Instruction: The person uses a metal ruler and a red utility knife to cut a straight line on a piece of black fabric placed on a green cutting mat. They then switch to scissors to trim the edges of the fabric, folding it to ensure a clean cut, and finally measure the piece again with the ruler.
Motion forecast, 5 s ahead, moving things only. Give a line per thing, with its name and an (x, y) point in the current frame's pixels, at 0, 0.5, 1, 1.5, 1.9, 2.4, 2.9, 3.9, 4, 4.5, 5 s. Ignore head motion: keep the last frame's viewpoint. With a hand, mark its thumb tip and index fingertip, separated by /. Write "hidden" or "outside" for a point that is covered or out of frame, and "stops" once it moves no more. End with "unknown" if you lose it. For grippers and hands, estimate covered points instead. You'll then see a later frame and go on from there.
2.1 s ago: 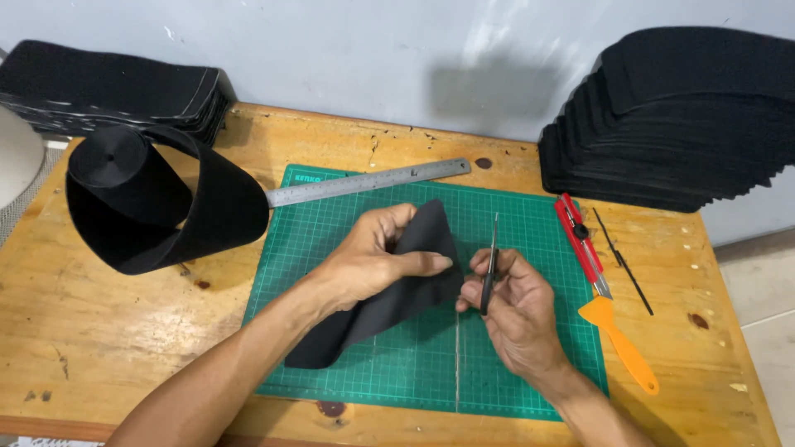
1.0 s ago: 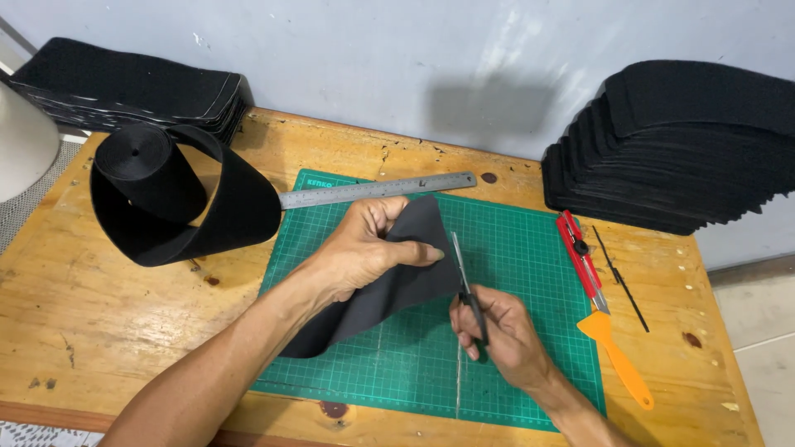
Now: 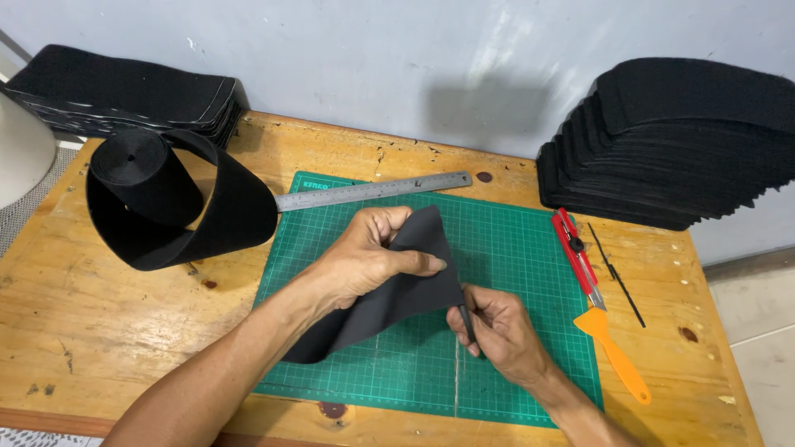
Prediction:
black fabric piece: (385, 298) (391, 303) (388, 297) (382, 298) (385, 300) (388, 302) (388, 306) (395, 314) (395, 314) (399, 316) (401, 318)
black-handled scissors: (463, 304) (489, 284) (473, 286) (468, 297) (470, 304) stops
left hand: (441, 265)/(415, 255) (448, 258)/(420, 254) (433, 240)/(421, 239) (434, 244)/(422, 242) (437, 249)/(424, 247) (436, 239)/(427, 246) (439, 244)/(432, 252) (444, 247)/(439, 257) stops
right hand: (456, 309)/(455, 331) (463, 305)/(479, 287) (467, 311)/(454, 315) (457, 318)/(456, 326) (459, 310)/(465, 330) (469, 307)/(470, 331) (465, 302)/(460, 328) (478, 313)/(447, 320) (478, 312)/(441, 315) (459, 306)/(457, 330) (459, 305)/(458, 332)

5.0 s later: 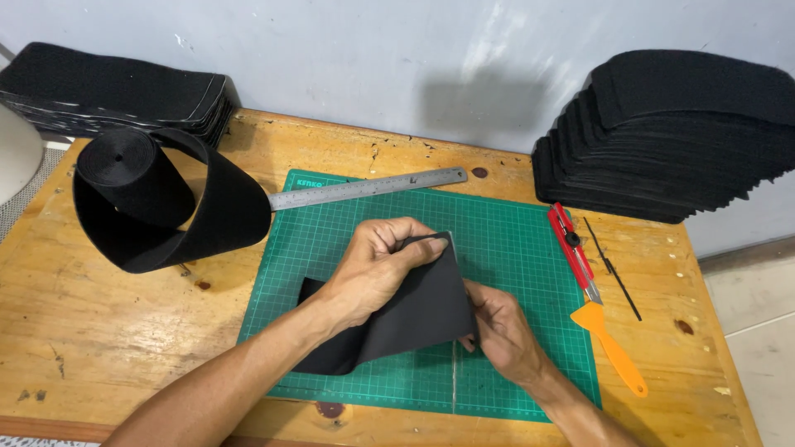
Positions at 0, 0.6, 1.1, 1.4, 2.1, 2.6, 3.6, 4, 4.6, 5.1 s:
black fabric piece: (397, 317) (397, 315) (396, 316) (396, 315) (399, 317) (401, 319) (396, 316) (399, 315) (393, 313) (380, 296)
black-handled scissors: (470, 303) (468, 301) (468, 301) (466, 300) (467, 301) (468, 301) (479, 279) (465, 295) (494, 264) (575, 244)
left hand: (442, 240)/(440, 256) (440, 238)/(440, 253) (440, 238)/(442, 252) (440, 238)/(442, 253) (441, 241)/(443, 255) (442, 247)/(446, 260) (439, 243)/(440, 254) (441, 243)/(437, 259) (436, 241)/(428, 238) (408, 219)/(401, 209)
right hand: (456, 302)/(455, 329) (456, 309)/(457, 331) (450, 308)/(453, 328) (450, 310)/(449, 327) (453, 307)/(435, 317) (454, 309)/(433, 310) (473, 297)/(474, 320) (458, 306)/(473, 328) (472, 288)/(497, 257) (567, 252)/(532, 270)

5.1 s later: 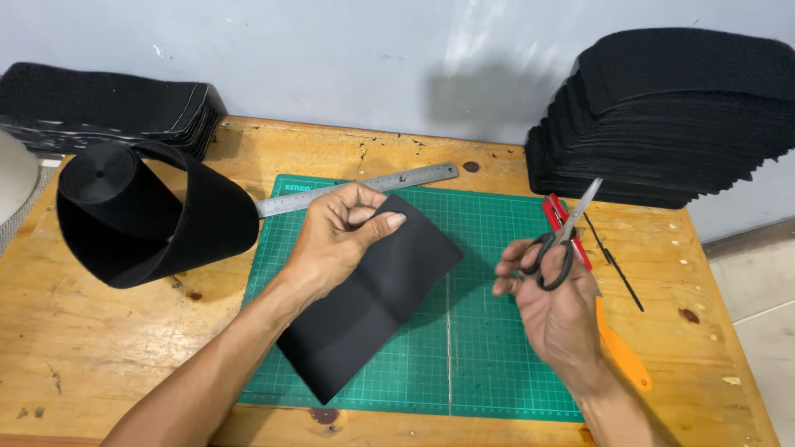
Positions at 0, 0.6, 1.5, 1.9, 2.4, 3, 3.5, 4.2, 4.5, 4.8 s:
black fabric piece: (369, 298) (397, 304) (338, 276) (341, 281) (341, 281) (349, 289) (348, 291) (347, 295) (347, 301) (349, 308)
black-handled scissors: (563, 236) (483, 261) (455, 290) (447, 291) stops
left hand: (393, 218)/(387, 209) (455, 275)/(394, 216) (399, 240)/(387, 225) (397, 245)/(391, 228) (402, 238)/(386, 223) (412, 246)/(397, 231) (412, 247)/(396, 231) (415, 257)/(399, 240) (418, 263)/(404, 245) (421, 272)/(409, 253)
right hand: (555, 245)/(521, 265) (466, 285)/(494, 258) (451, 309)/(450, 324) (445, 312)/(448, 329) (442, 312)/(448, 331) stops

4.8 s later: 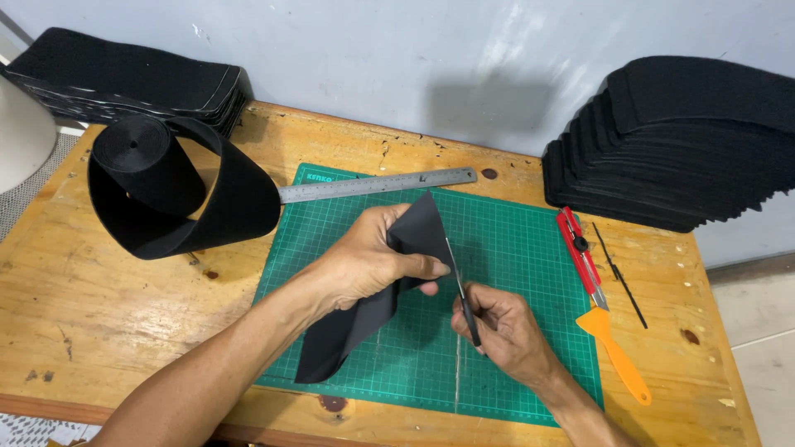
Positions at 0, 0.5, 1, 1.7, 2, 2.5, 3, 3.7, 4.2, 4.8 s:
black fabric piece: (373, 300) (378, 309) (407, 275) (405, 263) (405, 261) (434, 278) (446, 267) (437, 238) (440, 243) (473, 241)
black-handled scissors: (463, 296) (464, 294) (538, 253) (552, 270) (546, 271) (506, 263) (515, 252) (525, 255) (492, 264) (523, 256)
metal ruler: (378, 185) (378, 185) (378, 185) (378, 185) (378, 185) (378, 185) (378, 185) (378, 185) (378, 185) (395, 182)
left hand: (446, 271)/(436, 252) (453, 283)/(441, 266) (420, 188)/(418, 191) (376, 185)/(377, 180) (367, 184)/(371, 177) (390, 200)/(391, 204) (410, 243)/(417, 215) (410, 246)/(414, 187) (418, 254)/(415, 208) (368, 201)/(371, 181)
right hand: (454, 313)/(459, 329) (456, 314)/(461, 329) (530, 275)/(548, 265) (545, 288)/(572, 275) (535, 293)/(559, 279) (490, 291)/(485, 266) (501, 268)/(497, 254) (506, 270)/(527, 252) (479, 293)/(496, 265) (510, 289)/(534, 255)

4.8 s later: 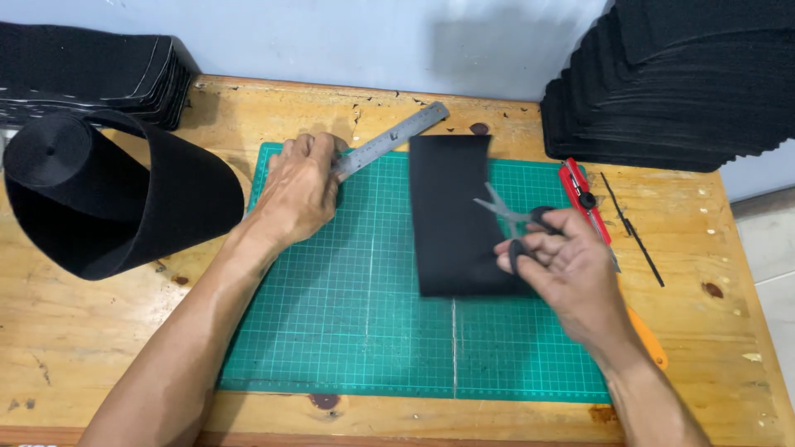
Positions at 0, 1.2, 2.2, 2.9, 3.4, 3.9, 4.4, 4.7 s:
black fabric piece: (455, 217) (466, 235) (447, 263) (447, 254) (445, 251) (445, 251) (446, 232) (449, 238)
black-handled scissors: (517, 223) (509, 243) (489, 246) (501, 236) (507, 232) (501, 254) (520, 240) (500, 246)
metal ruler: (363, 155) (346, 186) (361, 178) (376, 212) (368, 226) (368, 238) (338, 266) (338, 285)
roll of black fabric: (116, 192) (116, 192) (116, 192) (116, 192) (113, 202) (94, 220) (149, 210) (149, 210)
left hand: (339, 178)/(339, 155) (336, 195)/(335, 155) (383, 180)/(364, 184) (393, 226)/(369, 198) (404, 231)/(393, 233) (418, 232)/(410, 239) (400, 261)/(414, 262) (401, 286)/(419, 280)
right hand: (504, 262)/(530, 221) (508, 278)/(528, 238) (478, 279)/(491, 253) (486, 266)/(509, 237) (495, 265)/(526, 229) (483, 287)/(505, 249) (492, 262)/(523, 237) (494, 280)/(529, 235)

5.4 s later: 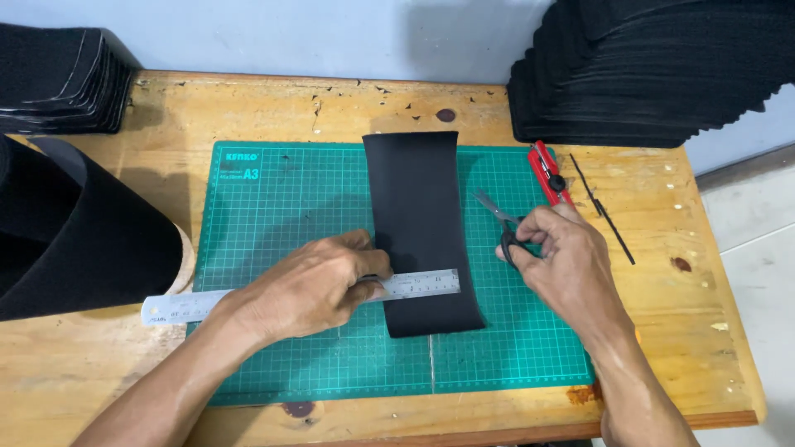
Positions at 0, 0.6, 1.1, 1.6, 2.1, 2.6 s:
black-handled scissors: (509, 226) (529, 210) (525, 205) stops
red utility knife: (553, 181) (553, 181) (570, 185) (569, 234) (507, 285) (551, 243)
left hand: (373, 288)/(381, 294) (378, 295)/(387, 294) (382, 297)/(387, 291) (380, 293)/(385, 290) (376, 289)/(390, 278) (358, 301)/(392, 285)
right hand: (510, 254)/(517, 242) (525, 231)/(530, 224) (553, 201)/(572, 174) (609, 207)/(573, 204) (509, 252)/(512, 239) (588, 214)/(561, 192)

